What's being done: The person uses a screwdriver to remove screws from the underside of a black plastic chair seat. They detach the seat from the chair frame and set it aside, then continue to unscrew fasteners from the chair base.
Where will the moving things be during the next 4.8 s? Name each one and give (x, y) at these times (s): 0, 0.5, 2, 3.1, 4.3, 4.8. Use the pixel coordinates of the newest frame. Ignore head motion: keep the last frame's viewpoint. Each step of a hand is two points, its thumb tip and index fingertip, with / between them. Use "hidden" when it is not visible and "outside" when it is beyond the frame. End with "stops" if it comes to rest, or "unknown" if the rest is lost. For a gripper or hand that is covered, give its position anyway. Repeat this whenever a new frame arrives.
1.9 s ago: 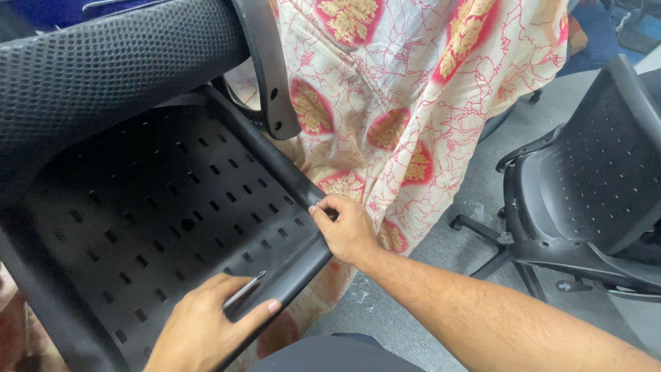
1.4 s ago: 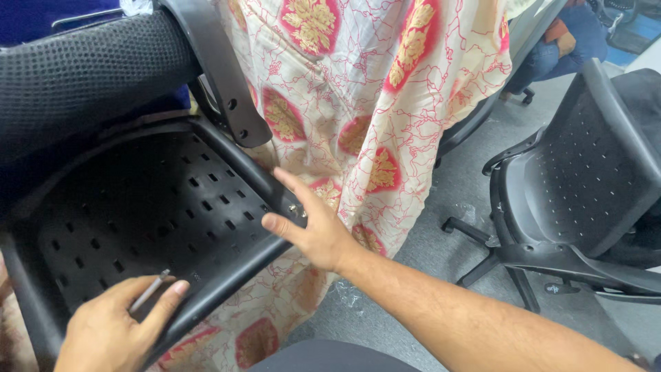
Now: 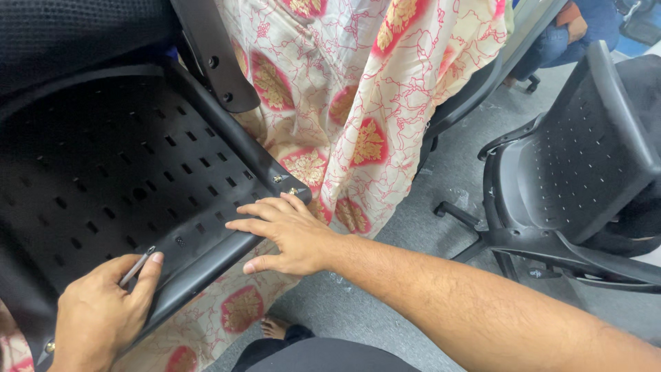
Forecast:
black perforated plastic chair panel: (126, 202) (97, 206) (110, 211) (77, 223) (70, 225) (67, 224)
screwdriver with glossy black handle and metal collar: (135, 270) (110, 277) (42, 268) (38, 289) (26, 300) (25, 298)
left hand: (157, 256)/(145, 259) (122, 258)/(134, 257) (60, 371)/(60, 361) outside outside outside
right hand: (249, 275)/(230, 226) (158, 303)/(155, 266) (63, 294)/(77, 270) (62, 308)/(83, 283) (53, 317)/(74, 292) (53, 316)/(73, 292)

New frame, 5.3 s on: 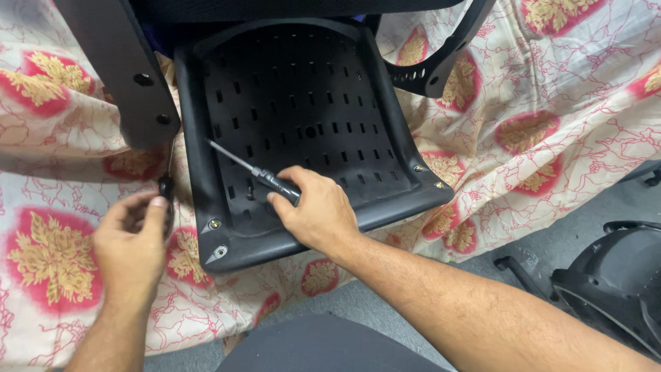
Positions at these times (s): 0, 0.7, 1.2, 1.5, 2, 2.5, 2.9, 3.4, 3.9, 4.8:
small brass screw: (250, 191) (218, 224) (192, 250) (214, 250) (218, 249) (222, 247) (213, 250) (202, 254) (223, 249) hidden
left hand: (161, 197)/(156, 190) (235, 197)/(235, 189) (208, 254)/(205, 247) (211, 257)/(212, 250) (223, 246)/(220, 238) (221, 248)/(215, 253) (225, 245)/(218, 248) (194, 260)/(200, 249) (215, 251)/(213, 241) (222, 250)/(230, 236)

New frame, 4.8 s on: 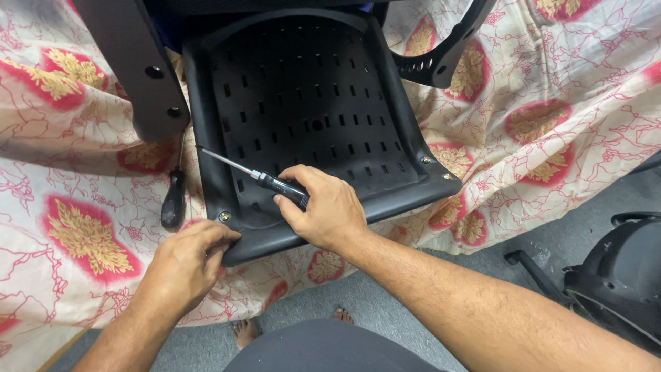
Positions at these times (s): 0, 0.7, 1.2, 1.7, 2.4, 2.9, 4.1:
left hand: (226, 248)/(234, 234) (222, 250)/(233, 235) (229, 244)/(232, 230) (230, 246)/(224, 242) (232, 244)/(230, 236) (236, 243)/(232, 236) (231, 243)/(224, 242)

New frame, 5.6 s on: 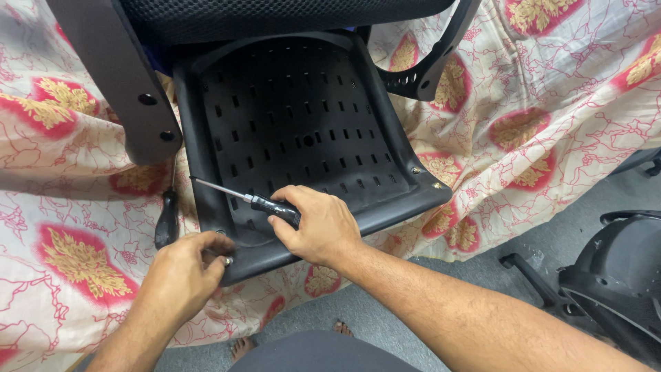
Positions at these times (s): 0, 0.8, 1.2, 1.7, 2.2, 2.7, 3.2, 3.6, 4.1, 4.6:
left hand: (225, 260)/(224, 251) (225, 258)/(223, 257) (226, 256)/(223, 252) (229, 258)/(224, 254) (223, 262)/(214, 264) (228, 259)/(222, 255) (227, 262)/(217, 259) (223, 261)/(216, 258) (224, 258)/(220, 255) (223, 260)/(212, 260)

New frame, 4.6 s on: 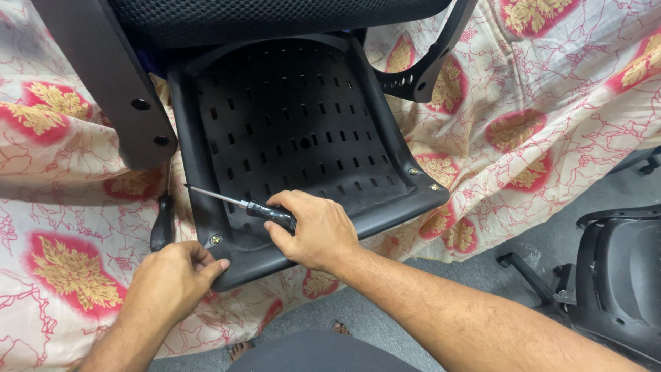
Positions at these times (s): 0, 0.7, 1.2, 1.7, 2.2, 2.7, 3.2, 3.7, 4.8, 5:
black perforated plastic chair panel: (299, 151) (300, 151) (300, 152) (302, 150) (317, 162) (339, 166) (361, 201) (437, 335) outside outside
screwdriver with glossy black handle and metal collar: (245, 205) (244, 205) (244, 205) (256, 174) (414, 170) (437, 211) (463, 242) outside outside outside
small brass screw: (227, 265) (227, 264) (219, 269) (212, 275) (212, 275) (212, 275) (212, 275) hidden hidden hidden
left hand: (222, 267)/(211, 267) (217, 267)/(210, 268) (230, 262)/(225, 252) (292, 267)/(288, 238) (265, 229)/(250, 221) (213, 237)/(219, 243) (227, 308)/(228, 300) outside outside outside
right hand: (271, 225)/(273, 210) (271, 225)/(273, 209) (272, 225)/(274, 208) (274, 205)/(279, 184) (380, 194)/(397, 201) (451, 157)/(437, 177) (467, 198)/(465, 212) (552, 326)/(549, 330) outside outside

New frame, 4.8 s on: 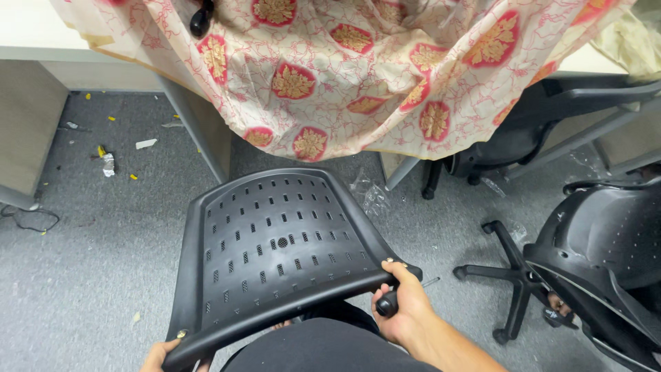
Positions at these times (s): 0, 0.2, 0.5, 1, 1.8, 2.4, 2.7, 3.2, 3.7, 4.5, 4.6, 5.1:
black perforated plastic chair panel: (283, 253) (266, 251) (241, 233) (208, 187) (176, 157) (173, 125) (173, 125) (173, 125) (173, 125) hidden hidden hidden
screwdriver with glossy black handle and metal collar: (398, 298) (380, 265) (348, 222) (297, 172) (248, 159) (280, 150) (318, 158) (325, 164) (315, 70) outside outside outside
left hand: (200, 342)/(191, 336) (171, 327)/(183, 329) (163, 300)/(182, 304) (143, 244)/(163, 249) (128, 193)/(130, 208) (148, 186)/(138, 200) (170, 209)/(160, 219) (197, 166)/(205, 159) outside outside outside outside
right hand: (387, 263)/(393, 272) (359, 240)/(365, 252) (325, 211)/(338, 221) (272, 171)/(292, 177) (233, 146)/(239, 150) (266, 159)/(280, 150) (311, 169)/(320, 162) (320, 174)/(324, 178) (298, 76)/(305, 85) outside outside outside

